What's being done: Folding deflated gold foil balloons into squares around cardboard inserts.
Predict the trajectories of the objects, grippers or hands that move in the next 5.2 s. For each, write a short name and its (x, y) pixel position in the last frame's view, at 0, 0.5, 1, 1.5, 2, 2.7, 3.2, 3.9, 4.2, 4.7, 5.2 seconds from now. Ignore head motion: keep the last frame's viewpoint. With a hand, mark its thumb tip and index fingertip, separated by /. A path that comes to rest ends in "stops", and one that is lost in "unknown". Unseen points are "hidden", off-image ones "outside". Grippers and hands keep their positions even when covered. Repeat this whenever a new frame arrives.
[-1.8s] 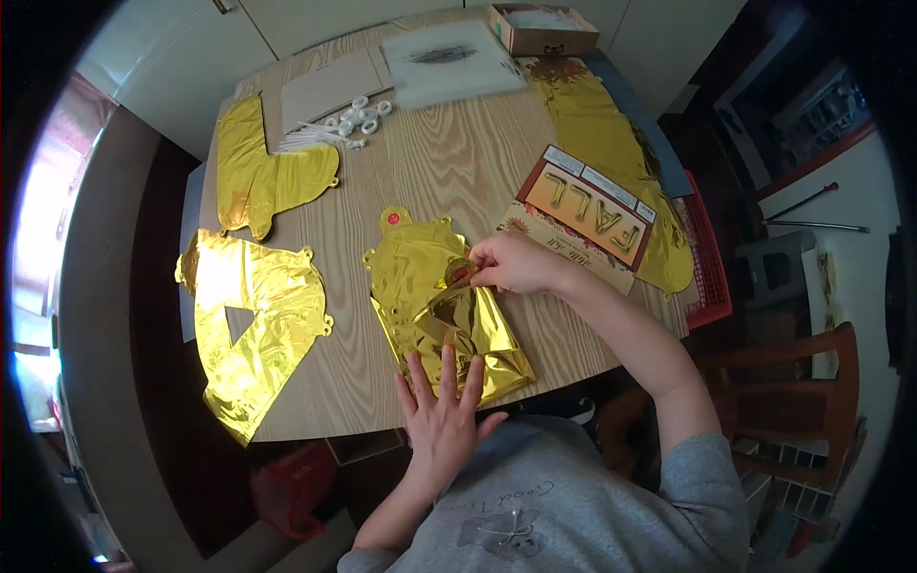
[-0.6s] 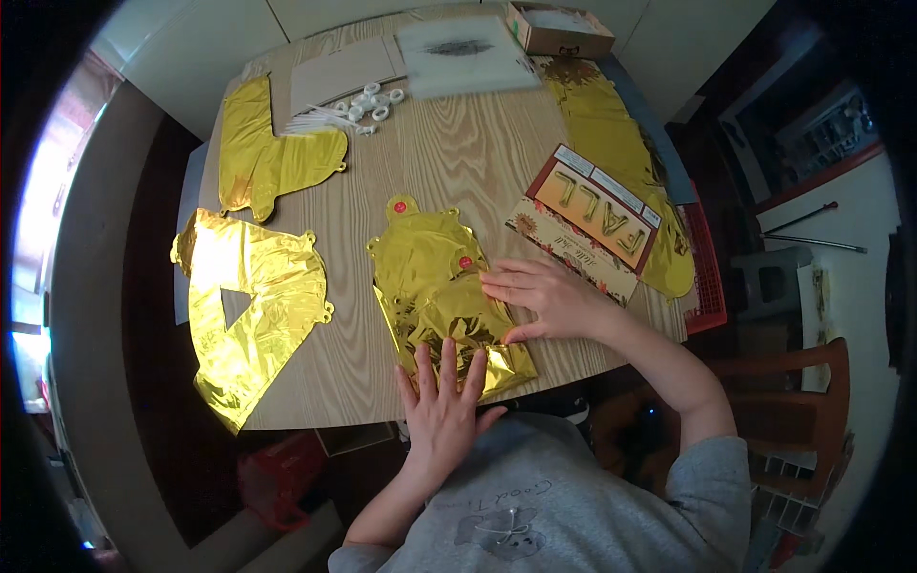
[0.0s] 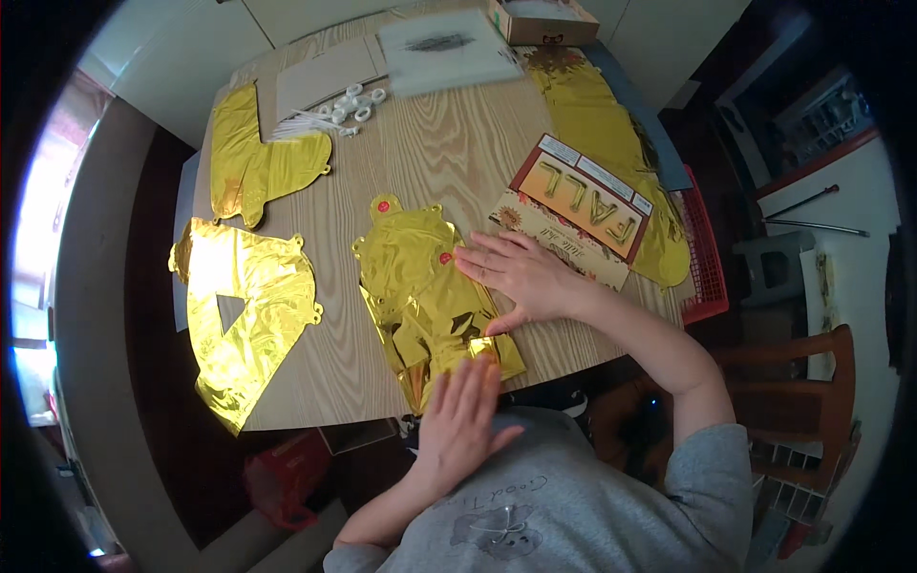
gold foil balloon: (433, 302) (431, 302) (434, 301) (433, 299) (435, 301) (432, 297) (432, 299) (432, 300) (432, 300) (410, 253) (410, 253)
cardboard insert with FALL print: (573, 212) (573, 212) (573, 212) (573, 212) (573, 212) (569, 211) (566, 211) (564, 216) (553, 222) (476, 362) (450, 355)
left hand: (516, 429)/(488, 363) (519, 426)/(515, 363) (517, 426)/(512, 360) (497, 425)/(470, 359) (479, 434)/(435, 369) (475, 431)/(432, 368) (467, 426)/(420, 371) unknown
right hand: (490, 335)/(463, 259) (487, 334)/(462, 262) (504, 354)/(466, 274) (508, 356)/(469, 269) (506, 354)/(468, 268) (552, 251)/(558, 176) (596, 228)/(607, 158) (589, 225)/(604, 175) (584, 216)/(594, 174) (516, 430)/(472, 415) (483, 420)/(459, 389)

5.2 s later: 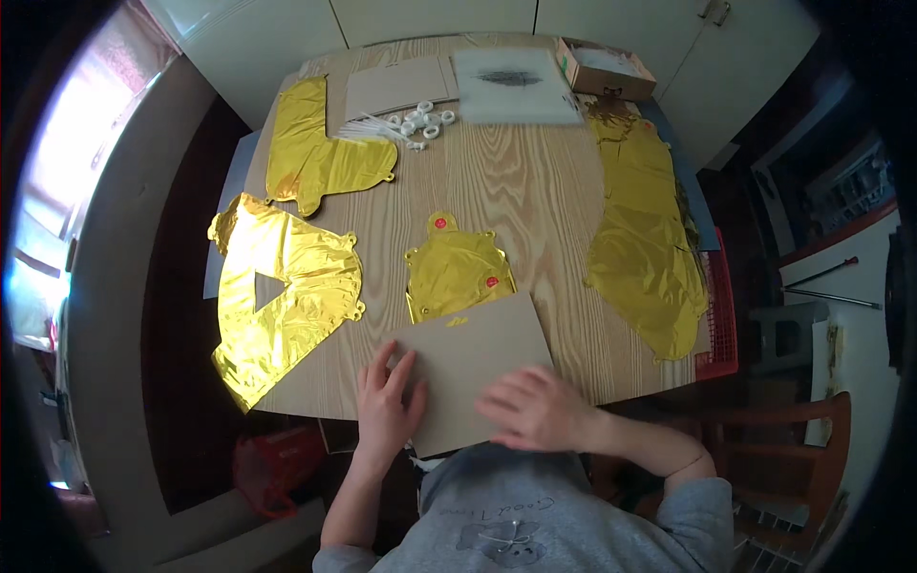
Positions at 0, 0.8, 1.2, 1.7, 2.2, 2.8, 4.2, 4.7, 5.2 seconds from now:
gold foil balloon: (458, 272) (458, 272) (455, 272) (454, 270) (466, 334) (456, 274) (467, 352) (477, 350) (475, 354)
cardboard insert with FALL print: (479, 372) (480, 376) (480, 377) (480, 376) (481, 379) (481, 378) (483, 388) (483, 399) (483, 399)
left hand: (417, 386)/(410, 353) (457, 402)/(449, 358) (458, 400)/(449, 356) (459, 399)/(451, 356) (459, 399)/(449, 357) (459, 398)/(454, 355) (436, 390)/(431, 362) (470, 370)/(460, 317) (480, 382)/(457, 317)
right hand: (498, 438)/(482, 405) (503, 388)/(498, 351) (497, 289)/(500, 241) (482, 283)/(485, 234) (505, 317)/(496, 303) (495, 293)/(496, 275) (507, 366)/(496, 359) (507, 381)/(492, 357) (488, 368)/(491, 310)

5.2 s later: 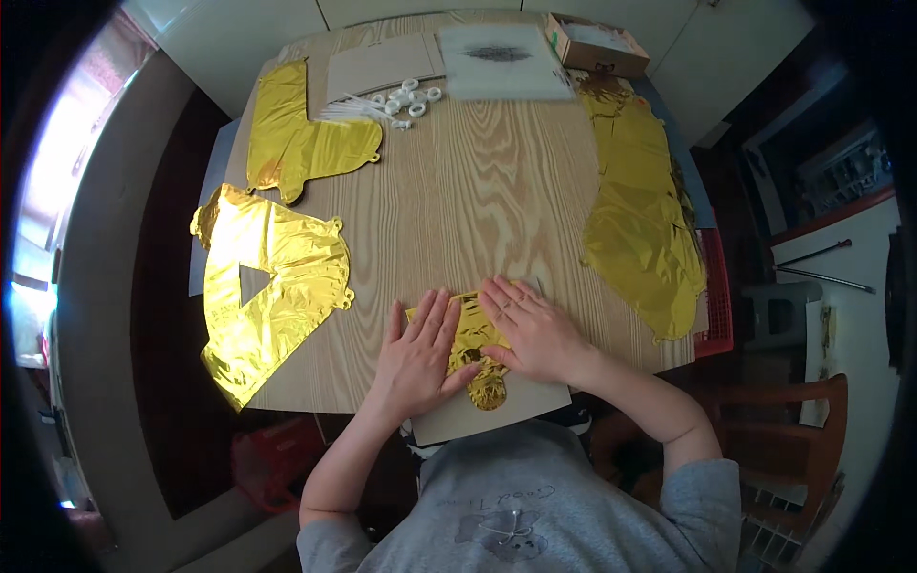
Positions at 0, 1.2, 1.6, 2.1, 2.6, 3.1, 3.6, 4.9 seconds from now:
gold foil balloon: (471, 338) (470, 357) (469, 356) (466, 356) (459, 354) (457, 355) (470, 345) (475, 320)
left hand: (477, 367)/(452, 300) (480, 324)/(502, 289) stops
right hand: (485, 352)/(487, 292) (487, 388)/(484, 334) (483, 353)/(488, 335) (494, 337)/(494, 333) (482, 352)/(482, 346) (475, 355)/(479, 351) (479, 390)/(474, 360) (508, 328)/(510, 306)

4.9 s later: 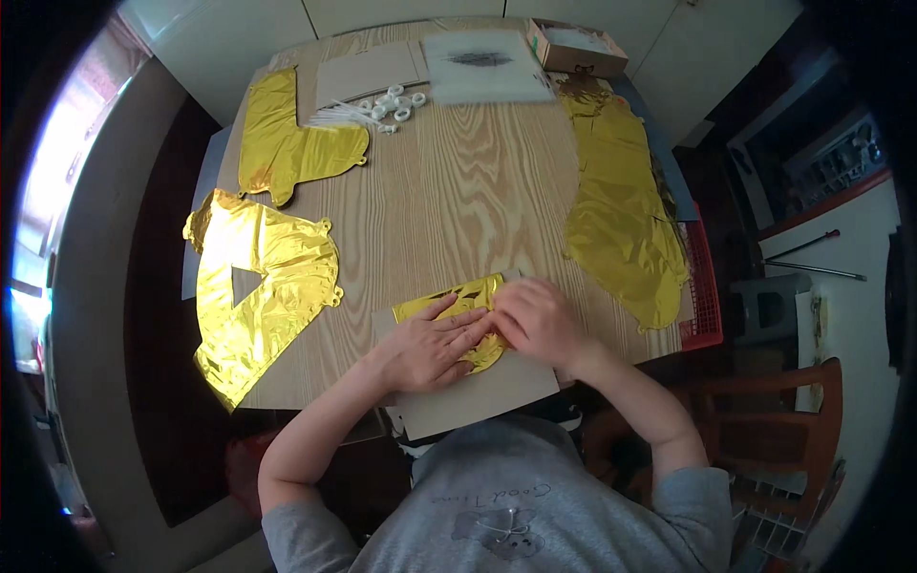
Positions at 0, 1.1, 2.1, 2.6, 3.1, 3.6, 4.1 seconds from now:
gold foil balloon: (461, 315) (457, 320) (466, 335) (470, 327) (475, 328) (463, 334) (462, 349)
cardboard insert with FALL print: (470, 375) (470, 375) (470, 375) (470, 375) (489, 390) (697, 335) (610, 249)
left hand: (470, 364)/(493, 316) (477, 406)/(492, 343) (459, 352)/(489, 325) (463, 369)/(490, 350) (459, 358)/(485, 322) (488, 409)/(484, 338) (468, 398)/(485, 366)
right hand: (493, 322)/(494, 301) (495, 326)/(485, 290) (496, 352)/(495, 293) (510, 396)/(494, 322) (529, 429)/(517, 424) (700, 359)/(701, 337) (664, 301)/(660, 277)

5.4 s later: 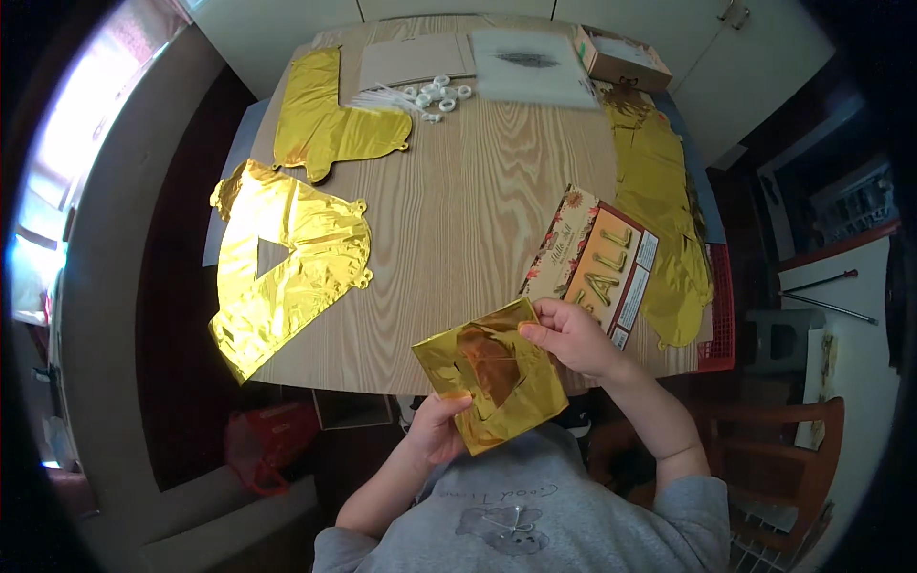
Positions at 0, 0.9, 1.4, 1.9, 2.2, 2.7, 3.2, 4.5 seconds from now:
gold foil balloon: (490, 374) (382, 348) (365, 357) (360, 363) (461, 371) (470, 361) stops
cardboard insert with FALL print: (590, 269) (540, 339) (560, 296) (498, 308) (487, 347) (478, 344) (475, 344) (460, 347)
left hand: (463, 392)/(484, 368) (354, 376)/(373, 347) (333, 391)/(348, 355) (338, 394)/(354, 369) (439, 388)/(460, 368) (444, 369)/(465, 360) (432, 403)/(432, 402) (455, 394)/(424, 317)
right hand: (521, 327)/(508, 323) (524, 411)/(509, 376) (564, 221)/(546, 201) (568, 316)/(564, 298) (546, 403)/(538, 382) (498, 350)/(486, 309) (487, 354)/(480, 297) (506, 425)/(479, 351)

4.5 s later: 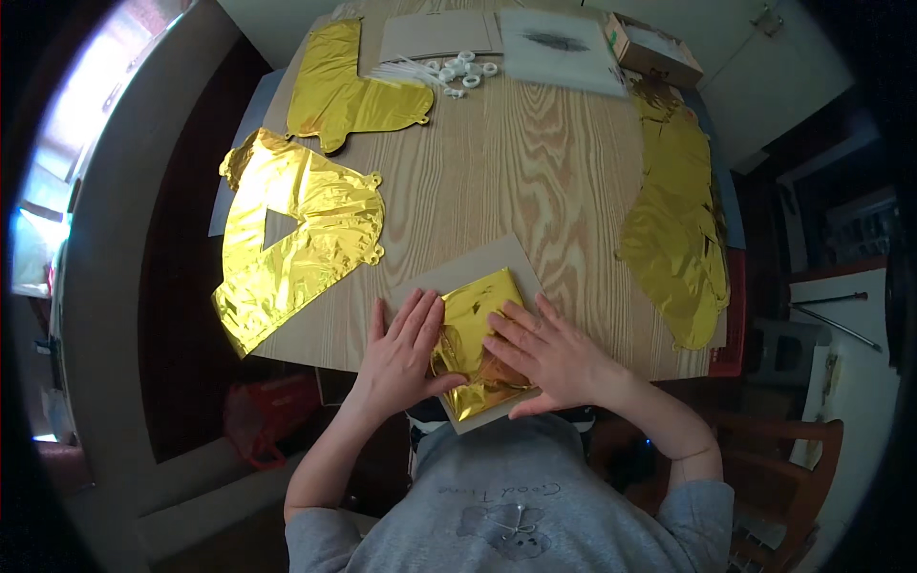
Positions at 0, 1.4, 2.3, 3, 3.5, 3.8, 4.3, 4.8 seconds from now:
gold foil balloon: (474, 344) (498, 294) (504, 302) (510, 305) (529, 308) (520, 305) (522, 311) hidden
cardboard insert with FALL print: (471, 332) (499, 291) (512, 298) stops
left hand: (462, 381)/(435, 299) (440, 363)/(415, 297) (503, 337)/(494, 257) (484, 359)/(494, 261) (504, 371)/(510, 269) (513, 366)/(513, 268) (436, 363)/(449, 332) (447, 379)/(465, 347)
right hand: (512, 416)/(491, 338) (516, 362)/(504, 287) (504, 353)/(517, 267) (538, 367)/(526, 268) (574, 368)/(537, 269) (518, 350)/(520, 271) (509, 362)/(508, 284) unknown

